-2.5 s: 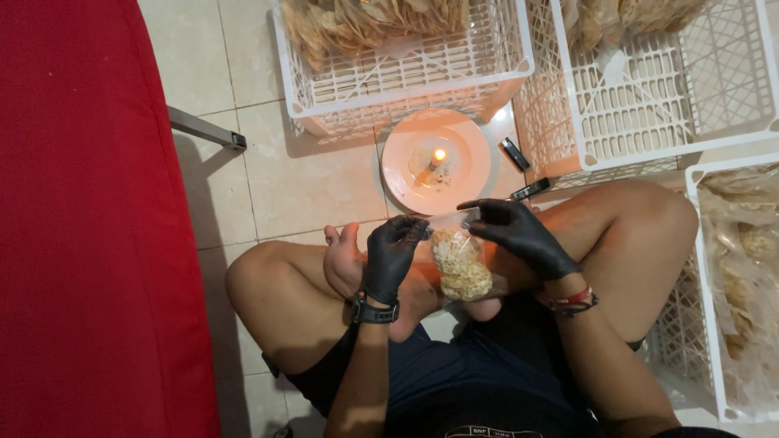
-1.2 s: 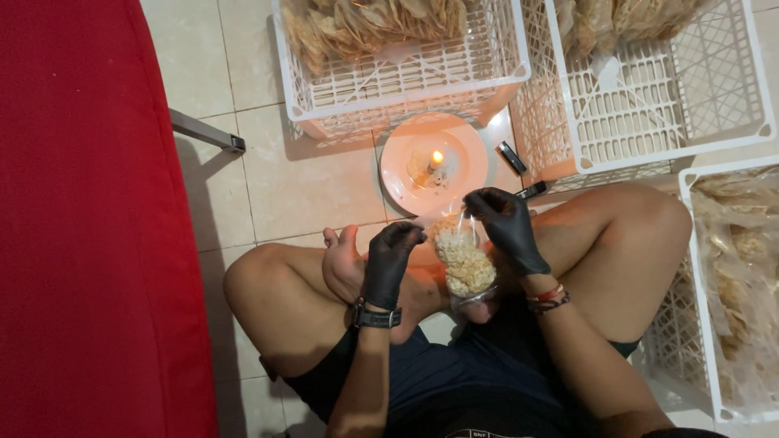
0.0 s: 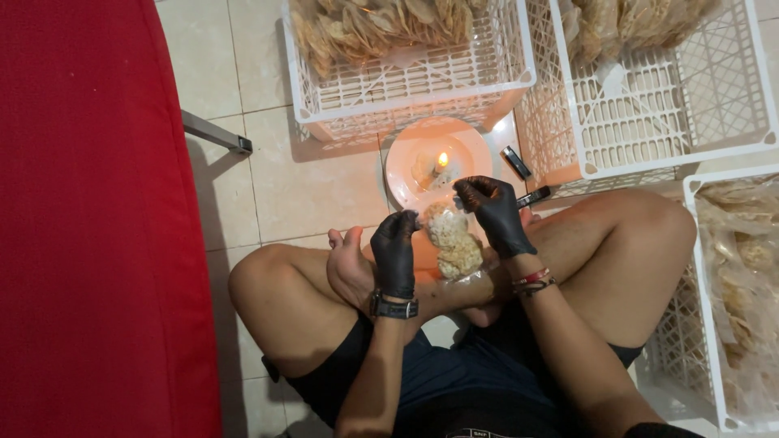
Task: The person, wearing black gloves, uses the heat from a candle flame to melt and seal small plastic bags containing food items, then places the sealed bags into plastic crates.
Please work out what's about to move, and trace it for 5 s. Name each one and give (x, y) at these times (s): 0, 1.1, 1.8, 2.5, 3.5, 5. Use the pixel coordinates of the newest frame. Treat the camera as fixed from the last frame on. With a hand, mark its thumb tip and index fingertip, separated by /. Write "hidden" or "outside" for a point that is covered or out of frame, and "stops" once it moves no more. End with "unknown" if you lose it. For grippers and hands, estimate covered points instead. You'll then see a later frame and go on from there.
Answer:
small clear bag of round crackers: (454, 240) (438, 216) (442, 216) (459, 211) (481, 206) (451, 213)
left hand: (409, 212)/(416, 216) (393, 196)/(405, 201) (394, 194)/(406, 195) (420, 181)/(429, 185) (452, 168)/(453, 169) (422, 180)/(422, 182)
right hand: (455, 180)/(456, 189) (444, 165)/(444, 173) (448, 165)/(449, 170) (468, 164)/(473, 165) (504, 156)/(505, 164) (468, 161)/(469, 167)

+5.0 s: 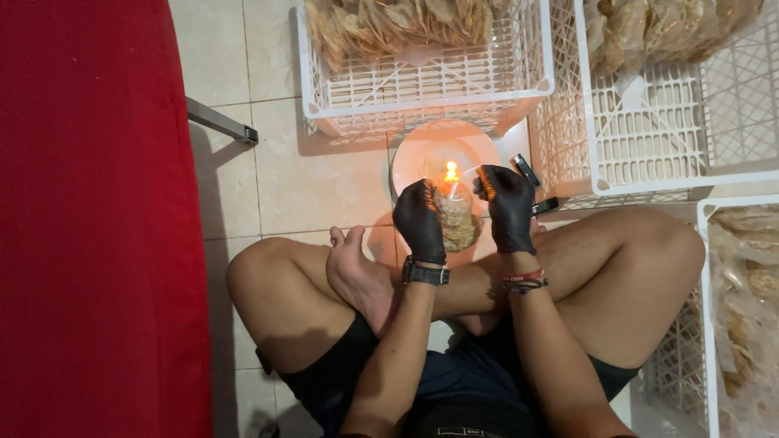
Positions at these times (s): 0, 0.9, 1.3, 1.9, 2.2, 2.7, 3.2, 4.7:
small clear bag of round crackers: (456, 218) (459, 212) (436, 218) (471, 213) (471, 229) (460, 241) (459, 258) (463, 258)
left hand: (430, 182)/(430, 184) (433, 181)/(434, 182) (410, 189)/(411, 191) (439, 184)/(443, 183) (447, 210)/(452, 215) (443, 224)/(442, 225) (448, 242)/(452, 244) (459, 244)/(455, 246)
right hand: (479, 167)/(478, 173) (482, 165)/(482, 172) (459, 170)/(455, 176) (500, 171)/(498, 175) (506, 210)/(506, 184) (481, 236)/(492, 189) (469, 248)/(475, 239) (466, 243)/(472, 237)

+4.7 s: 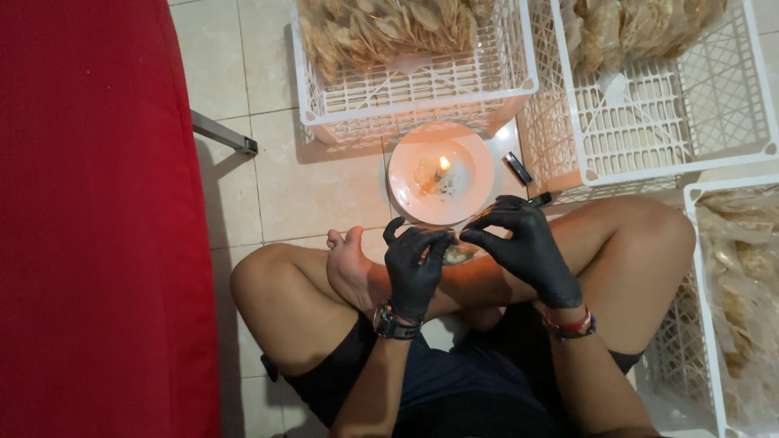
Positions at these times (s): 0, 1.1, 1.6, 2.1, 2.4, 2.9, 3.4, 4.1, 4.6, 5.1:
small clear bag of round crackers: (459, 247) (460, 212) (466, 208) (459, 206) (446, 207) (448, 204) (456, 204) (462, 250) (477, 252) (625, 160)
left hand: (454, 233)/(451, 235) (444, 179)/(446, 181) (450, 172)/(451, 175) (440, 174)/(441, 176) (429, 176)/(425, 178) (428, 176)/(426, 176) (437, 179)/(438, 183) (460, 232)/(456, 234) (473, 232)/(466, 235) (476, 252)/(473, 229)
right hand: (461, 232)/(466, 227) (482, 181)/(485, 182) (483, 170)/(488, 174) (478, 167)/(482, 173) (465, 169)/(469, 174) (469, 170)/(471, 176) (477, 180)/(480, 182) (455, 224)/(459, 222) (475, 240)/(484, 241) (690, 136)/(680, 139)

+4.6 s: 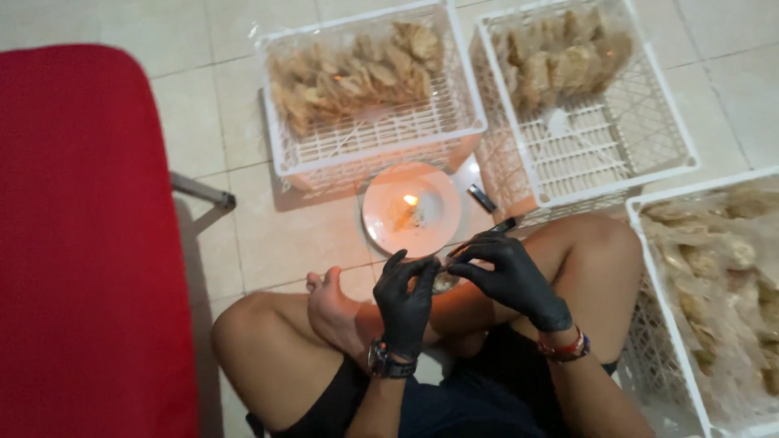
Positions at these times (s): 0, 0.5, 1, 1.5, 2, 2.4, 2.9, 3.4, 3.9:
small clear bag of round crackers: (446, 279) (567, 184) (551, 112) (537, 107) (536, 118) (533, 116) (535, 134) (521, 113) (521, 116)
left hand: (441, 261)/(435, 263) (448, 280)/(443, 259) (450, 286)/(438, 263) stops
right hand: (443, 268)/(451, 268) (612, 162)/(605, 165) (567, 81)/(562, 96) (536, 78)/(549, 111) (541, 97)/(539, 94) (529, 113)/(527, 85) (539, 108)/(546, 105) (523, 139)/(526, 121) (526, 151)/(536, 125)

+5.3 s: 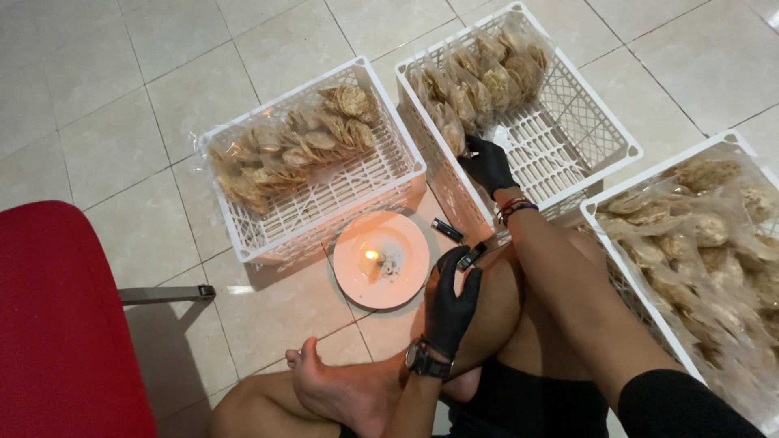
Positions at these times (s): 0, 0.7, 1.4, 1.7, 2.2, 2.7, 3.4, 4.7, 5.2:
small clear bag of round crackers: (359, 135) (359, 135) (359, 135) (359, 135) (344, 135) (352, 124) (458, 253) (425, 288) (403, 301)
left hand: (476, 266)/(467, 245) (473, 251)/(464, 229) (320, 347)/(319, 340) (334, 324)/(305, 305) (330, 320)/(311, 304) (308, 331)/(292, 315) (485, 340)/(454, 263) (394, 308)/(373, 286) (348, 302)/(350, 295)
right hand: (455, 159)/(462, 136) (460, 172)/(468, 138) (508, 116)/(510, 104) (399, 121)/(394, 107) (325, 150)/(327, 142) (348, 117)/(354, 108) (477, 264)/(462, 244) (407, 259)/(408, 271) (374, 318)/(372, 281)

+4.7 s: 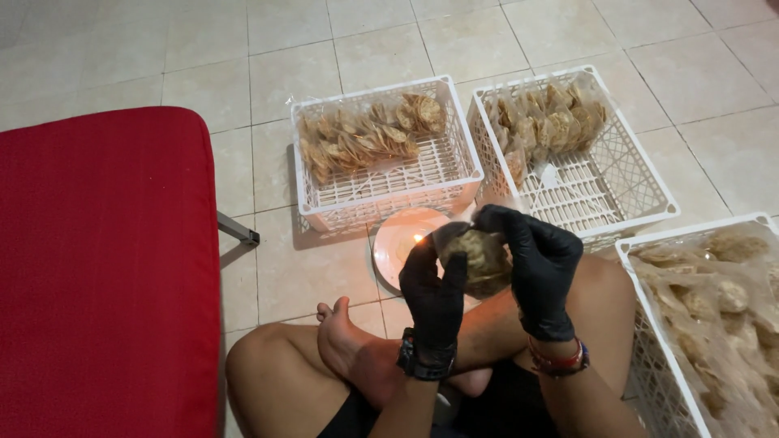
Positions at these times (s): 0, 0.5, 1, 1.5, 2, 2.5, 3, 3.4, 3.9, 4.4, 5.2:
small clear bag of round crackers: (475, 259) (451, 267) (452, 270) (433, 275) (444, 288) (436, 294) (442, 303) (438, 305) (435, 304) (434, 303) (434, 275)
left hand: (462, 250)/(447, 229) (424, 236)/(425, 232) (437, 239)/(431, 237) (409, 239)/(427, 247) (426, 251)/(424, 252) (404, 251)/(411, 255) (410, 257)/(408, 246) (410, 263)/(408, 250) (402, 261)/(406, 254) (390, 261)/(405, 272) (400, 264)/(393, 234)
right hand: (493, 201)/(490, 213) (446, 250)/(453, 219) (450, 222)/(456, 226) (444, 243)/(446, 240) (450, 235)/(454, 256) (448, 251)/(438, 238) (452, 247)/(440, 234) (449, 262)/(440, 243) (458, 260)/(448, 252) (465, 257)/(458, 261) (457, 261)/(453, 253)

